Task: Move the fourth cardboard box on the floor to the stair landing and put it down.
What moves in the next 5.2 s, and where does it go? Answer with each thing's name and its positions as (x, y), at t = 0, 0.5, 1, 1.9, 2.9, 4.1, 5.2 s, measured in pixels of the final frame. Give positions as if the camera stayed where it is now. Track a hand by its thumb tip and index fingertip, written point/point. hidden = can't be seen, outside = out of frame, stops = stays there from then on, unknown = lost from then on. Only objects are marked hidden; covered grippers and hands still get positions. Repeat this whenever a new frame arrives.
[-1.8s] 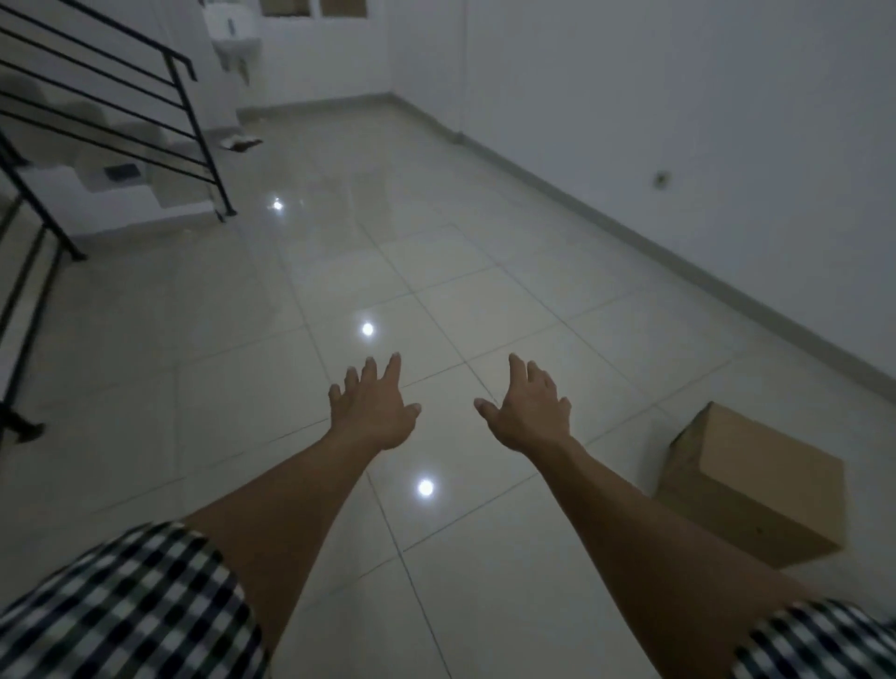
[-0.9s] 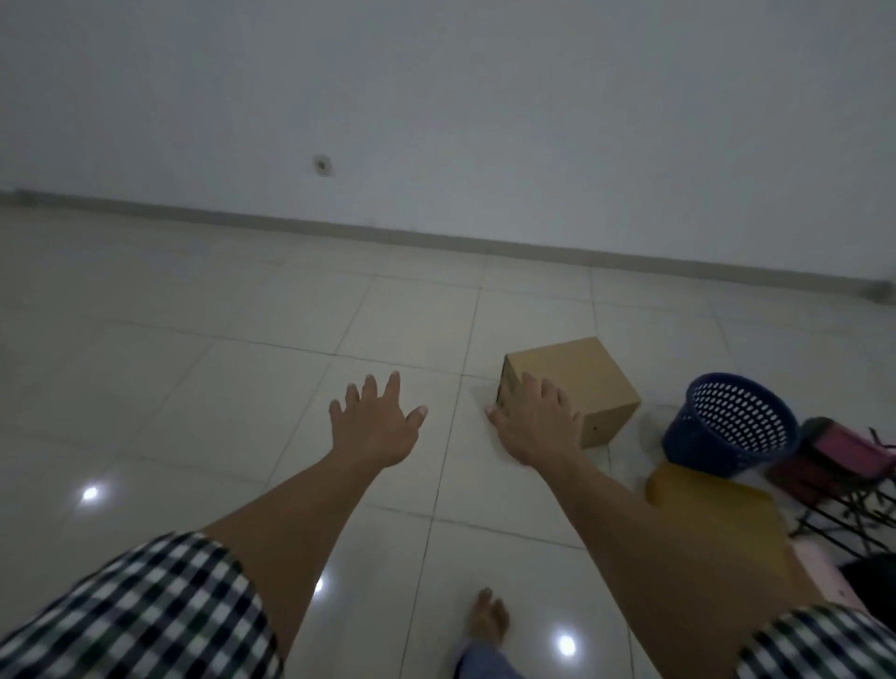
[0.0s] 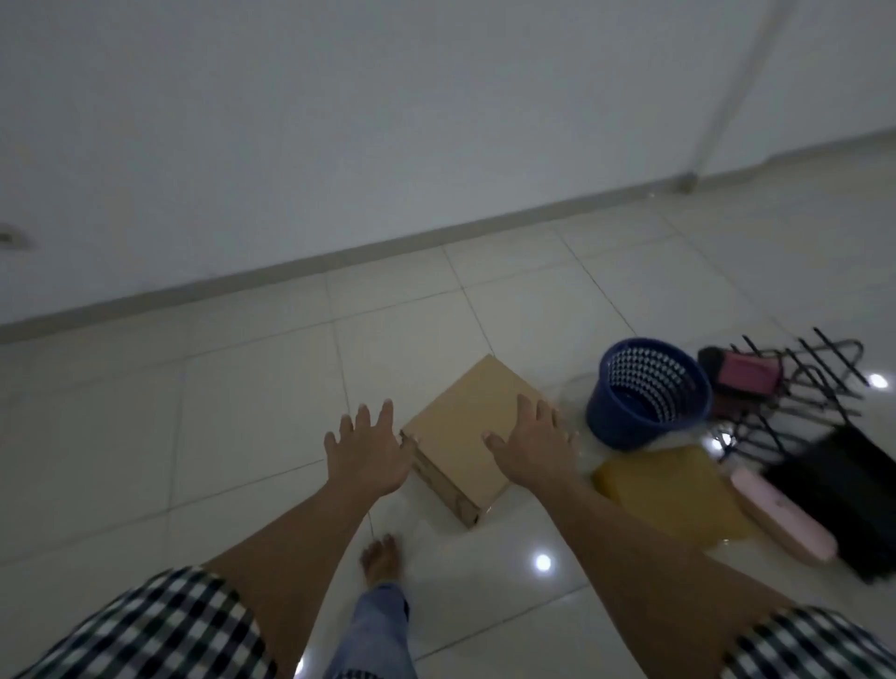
plain brown cardboard box: (469, 434) (469, 434) (469, 434) (488, 441) (581, 286) outside hidden
left hand: (416, 428)/(384, 394) (433, 399)/(425, 372) (439, 424)/(428, 404) (449, 422)/(437, 410) (533, 253)/(511, 254) (862, 551)/outside unknown
right hand: (486, 426)/(523, 393) (488, 428)/(528, 424) (485, 466)/(515, 455) (506, 455)/(524, 476) (644, 301)/(671, 313) outside unknown

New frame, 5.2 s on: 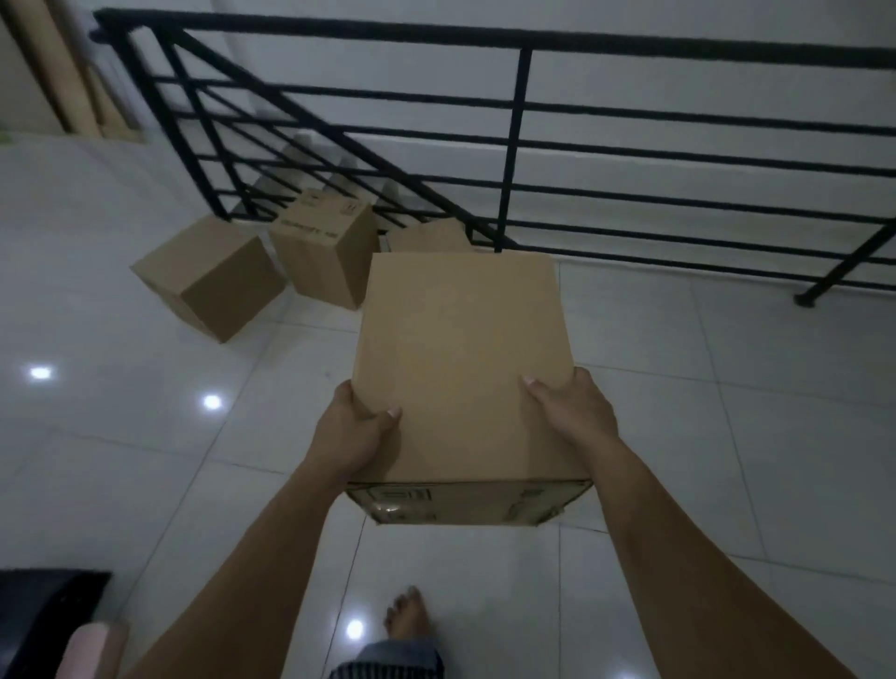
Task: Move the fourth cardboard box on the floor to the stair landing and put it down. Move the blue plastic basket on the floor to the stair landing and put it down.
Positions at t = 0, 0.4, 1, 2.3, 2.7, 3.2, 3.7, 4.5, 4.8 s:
plain brown cardboard box: (466, 378) (495, 276) (524, 187) (515, 233) (498, 244) stops
left hand: (397, 405)/(365, 387) (444, 276)/(416, 269) (492, 187)/(468, 190) (503, 246)/(487, 256) (490, 254)/(478, 254) (502, 228)/(476, 220) (518, 192)/(486, 185) (518, 301)/(470, 305) (533, 451)/(487, 502)
right hand: (524, 370)/(560, 367) (542, 265)/(575, 278) (563, 169)/(582, 181) (541, 229)/(552, 227) (524, 251)/(534, 245) (519, 221)/(524, 205) (529, 184)/(528, 165) (509, 263)/(480, 229) (509, 393)/(449, 349)

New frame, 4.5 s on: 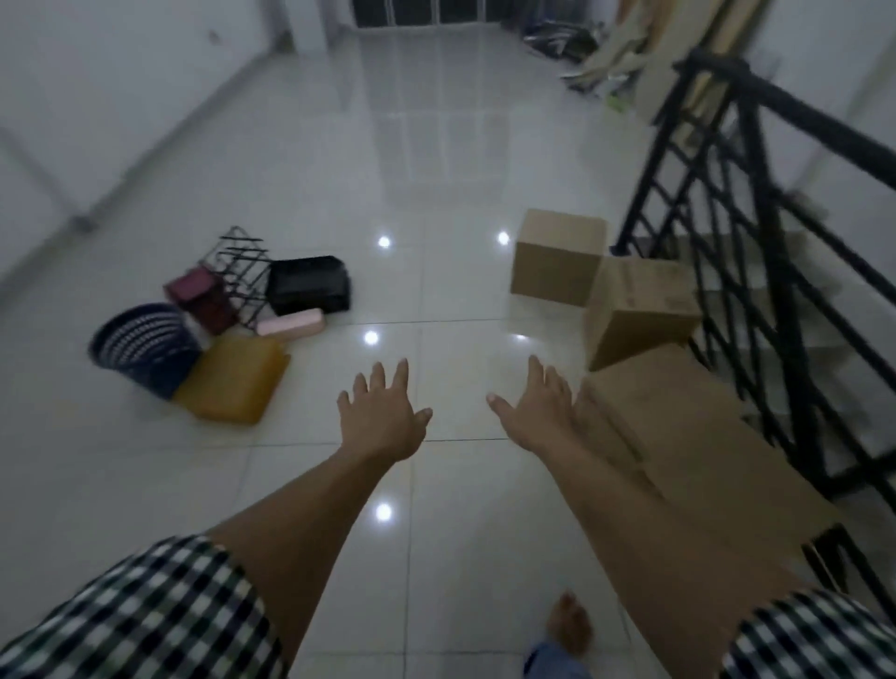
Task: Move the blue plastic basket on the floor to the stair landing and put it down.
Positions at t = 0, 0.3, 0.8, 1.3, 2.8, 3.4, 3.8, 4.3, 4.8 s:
blue perforated plastic basket: (148, 349) (148, 349) (148, 349) (148, 349) (148, 349) (148, 349) (150, 345) (99, 273) (140, 213)
left hand: (430, 402)/(399, 352) (255, 423)/(208, 384) (192, 345)/(139, 329) (187, 303)/(143, 292) (71, 267)/(44, 264) (98, 335)/(80, 336) (105, 345)/(103, 347) (33, 271)/(26, 267) (75, 193)/(75, 179)
right hand: (490, 391)/(537, 355) (311, 400)/(355, 349) (245, 324)/(274, 284) (217, 277)/(241, 248) (100, 249)/(121, 238) (142, 313)/(171, 306) (165, 322)/(180, 318) (128, 254)/(130, 246) (158, 211)/(165, 206)

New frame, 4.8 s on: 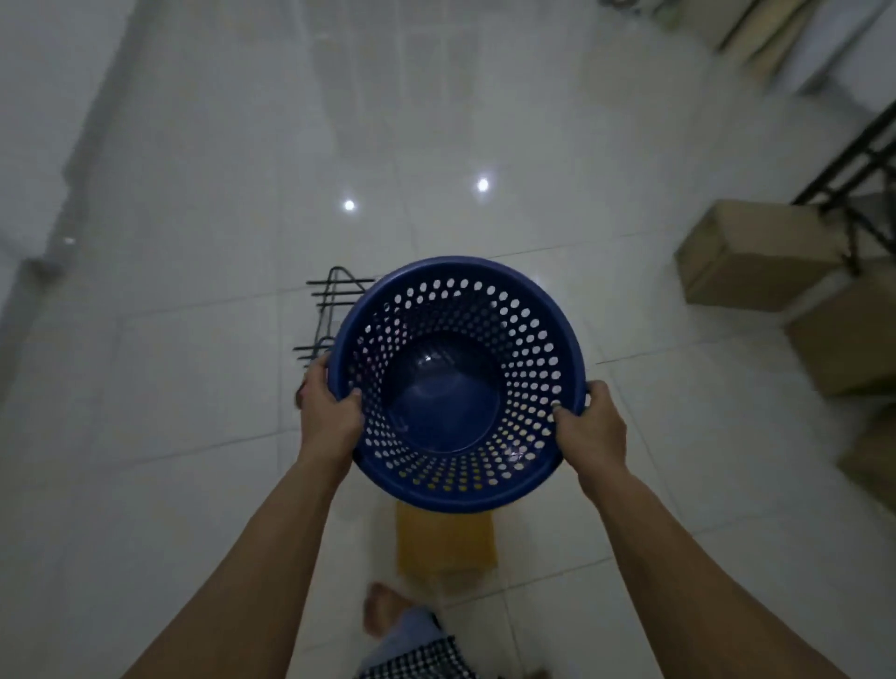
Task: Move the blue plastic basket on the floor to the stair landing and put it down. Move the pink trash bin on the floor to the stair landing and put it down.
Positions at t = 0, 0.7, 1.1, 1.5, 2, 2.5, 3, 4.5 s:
blue perforated plastic basket: (455, 384) outside outside outside outside outside (837, 327) outside
left hand: (361, 387)/(344, 352) outside outside outside outside (872, 281)/(844, 280) (802, 313)/(786, 313) outside/(866, 262)
right hand: (560, 403)/(568, 389) outside outside outside outside outside (876, 350)/(878, 353) outside

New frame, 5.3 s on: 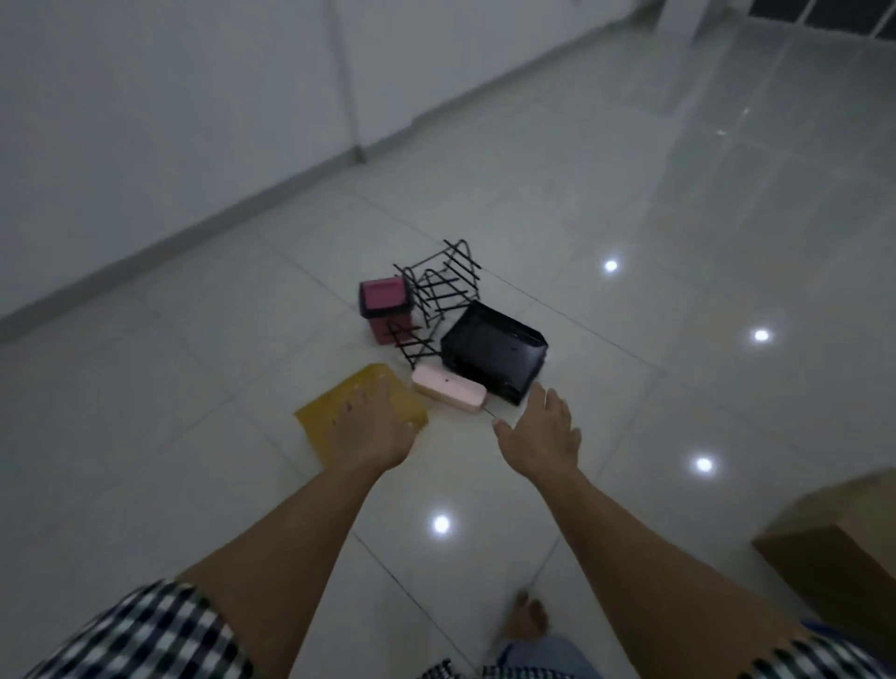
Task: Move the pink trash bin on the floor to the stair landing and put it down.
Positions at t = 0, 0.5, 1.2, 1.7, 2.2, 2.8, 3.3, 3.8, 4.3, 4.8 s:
small pink trash bin with black rim: (386, 308) (386, 308) (386, 308) (386, 308) (386, 308) (386, 308) (389, 314) (378, 317) (370, 319) (350, 287)
left hand: (410, 418)/(376, 372) (349, 362)/(310, 331) (295, 292)/(266, 266) (315, 261)/(309, 234) (335, 244)/(343, 222) (360, 268)/(364, 260) (369, 282)/(366, 300) (362, 277)/(358, 287) unknown
right hand: (500, 416)/(541, 379) (417, 350)/(441, 315) (345, 287)/(374, 265) (346, 271)/(383, 263) (355, 256)/(390, 256) (376, 266)/(398, 272) (390, 278)/(410, 282) (381, 276)/(405, 287) (380, 280)/(391, 303) (350, 238)/(357, 275)

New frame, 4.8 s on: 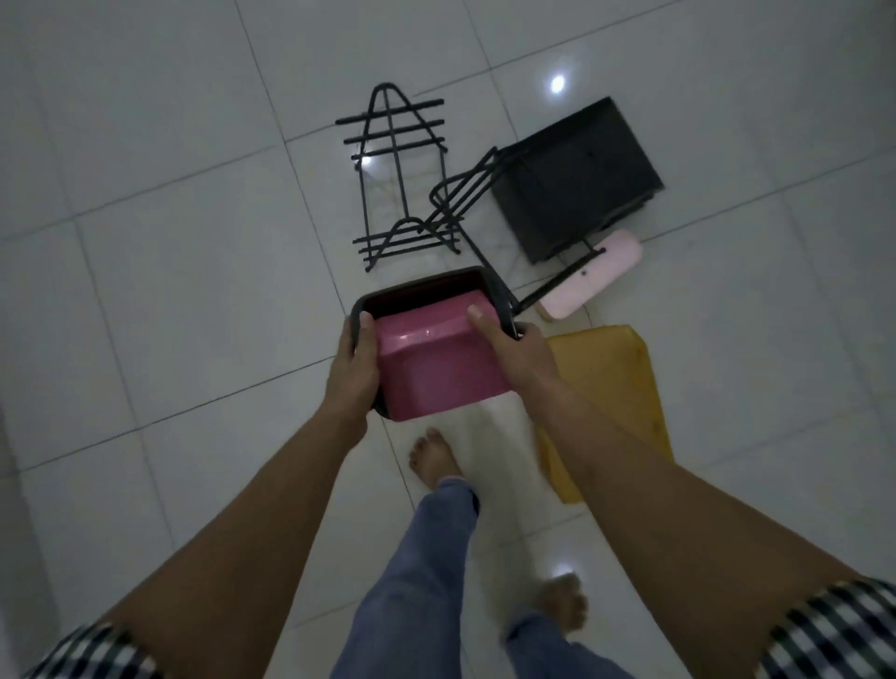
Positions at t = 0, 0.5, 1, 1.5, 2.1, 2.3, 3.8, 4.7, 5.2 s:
small pink trash bin with black rim: (435, 347) (893, 564) outside outside outside outside outside outside outside
right hand: (470, 306)/(492, 329) outside unknown

